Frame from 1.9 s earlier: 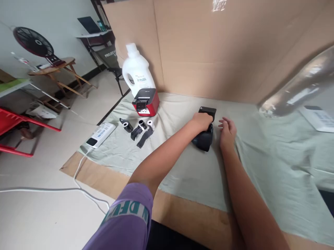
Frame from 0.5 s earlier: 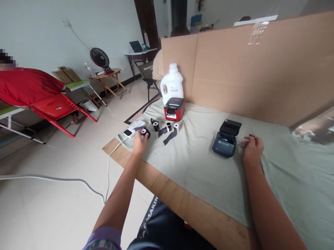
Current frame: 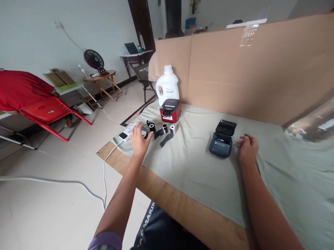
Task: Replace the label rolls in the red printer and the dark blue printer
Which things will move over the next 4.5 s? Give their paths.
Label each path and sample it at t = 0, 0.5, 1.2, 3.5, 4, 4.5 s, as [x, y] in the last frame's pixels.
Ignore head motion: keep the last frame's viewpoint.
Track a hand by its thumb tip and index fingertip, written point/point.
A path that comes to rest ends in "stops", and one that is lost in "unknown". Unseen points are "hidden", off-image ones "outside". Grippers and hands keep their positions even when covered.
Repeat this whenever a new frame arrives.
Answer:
thin black label roll: [165, 128] [173, 117] [220, 136] [222, 139] stops
left hand: [152, 132]/[144, 123] [175, 118]/[173, 115] [217, 139]/[220, 133] [216, 146]/[221, 144] stops
right hand: [244, 137]/[245, 136] [246, 134]/[245, 131] [221, 136]/[219, 130] unknown

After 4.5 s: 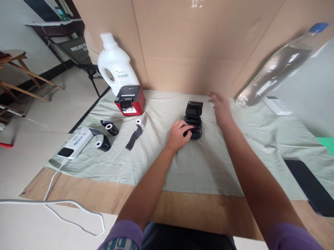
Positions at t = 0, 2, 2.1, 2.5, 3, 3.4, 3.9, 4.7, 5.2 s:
dark blue printer: [193, 126] hidden [263, 116] stops
red printer with black lid: [130, 101] [130, 101] [130, 101] [133, 99] [133, 102] [159, 100] [192, 129] stops
left hand: [189, 130]/[193, 128] [197, 142]/[202, 134] [197, 141]/[202, 133] [123, 94]/[119, 86] [118, 98]/[121, 103] [143, 101]/[146, 97] [181, 135]/[179, 123] [177, 134]/[179, 131] [178, 136]/[180, 130]

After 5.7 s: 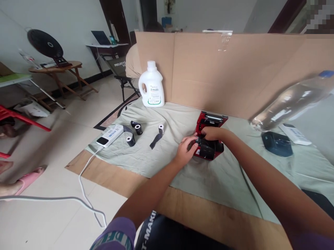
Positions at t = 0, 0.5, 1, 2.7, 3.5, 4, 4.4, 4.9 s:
red printer with black lid: [209, 142] [207, 142] [207, 136] [212, 141] stops
white label roll with black strip: [161, 128] [161, 128] [161, 128] [202, 120] [173, 143] [203, 130] [208, 134] [207, 135]
black label roll with white core: hidden [199, 111] [149, 121] [152, 123] stops
left hand: [196, 144]/[198, 139] [195, 143]/[198, 138] [195, 142]/[199, 138] [190, 136]/[192, 133] [161, 124]/[165, 125] [169, 126]/[172, 128] [180, 131]/[182, 134] [191, 137]/[193, 132]
right hand: [207, 139]/[203, 141] [199, 115]/[195, 113] [151, 120]/[147, 118] [208, 124]/[212, 123] [176, 149]/[170, 145] [207, 133]/[206, 128] [213, 136]/[213, 133] [212, 138]/[209, 135]

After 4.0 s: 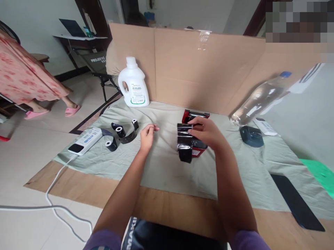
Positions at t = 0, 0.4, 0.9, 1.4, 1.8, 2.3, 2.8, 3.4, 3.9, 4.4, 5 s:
white label roll with black strip: [185, 128] [192, 132] [191, 133] [194, 135] hidden hidden hidden hidden hidden hidden hidden
left hand: [153, 126]/[157, 128] [165, 131]/[168, 133] [175, 136]/[177, 130] [192, 151]/[198, 149] [191, 152]/[197, 151] [186, 144]/[186, 132] [182, 131]/[184, 122] [182, 134]/[182, 123] [183, 134]/[183, 125] [169, 130]/[172, 127] [136, 129]/[135, 124]
right hand: [189, 131]/[189, 127] [197, 134]/[197, 131] [196, 136]/[193, 132] [207, 116]/[207, 114] [205, 134]/[206, 124] [204, 137]/[205, 126] [204, 137]/[203, 125] [205, 138]/[204, 127] stops

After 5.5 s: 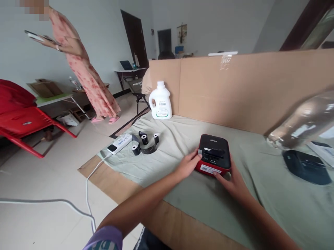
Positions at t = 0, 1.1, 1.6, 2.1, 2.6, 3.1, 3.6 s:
dark blue printer: [306, 167] [306, 167] [306, 167] [306, 167] [296, 165] [254, 155] [204, 158]
red printer with black lid: [214, 156] [163, 122] stops
right hand: [215, 176]/[227, 152] [161, 128]/[170, 117] [163, 127]/[169, 119] unknown

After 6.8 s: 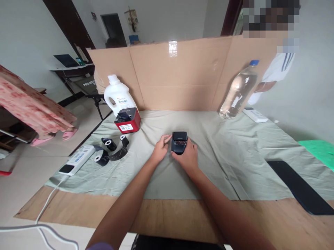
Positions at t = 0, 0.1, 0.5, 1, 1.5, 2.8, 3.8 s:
thin black label roll: hidden hidden [179, 136] [179, 129] [129, 150] stops
black label roll with white core: [124, 140] [124, 140] [124, 140] [124, 140] [124, 140] [124, 140] [184, 126]
left hand: [167, 144]/[170, 136] [169, 144]/[171, 133] [172, 134]/[176, 128] [176, 133]/[178, 126] [133, 152]/[129, 151] [126, 137]/[123, 135] [185, 150]/[174, 140]

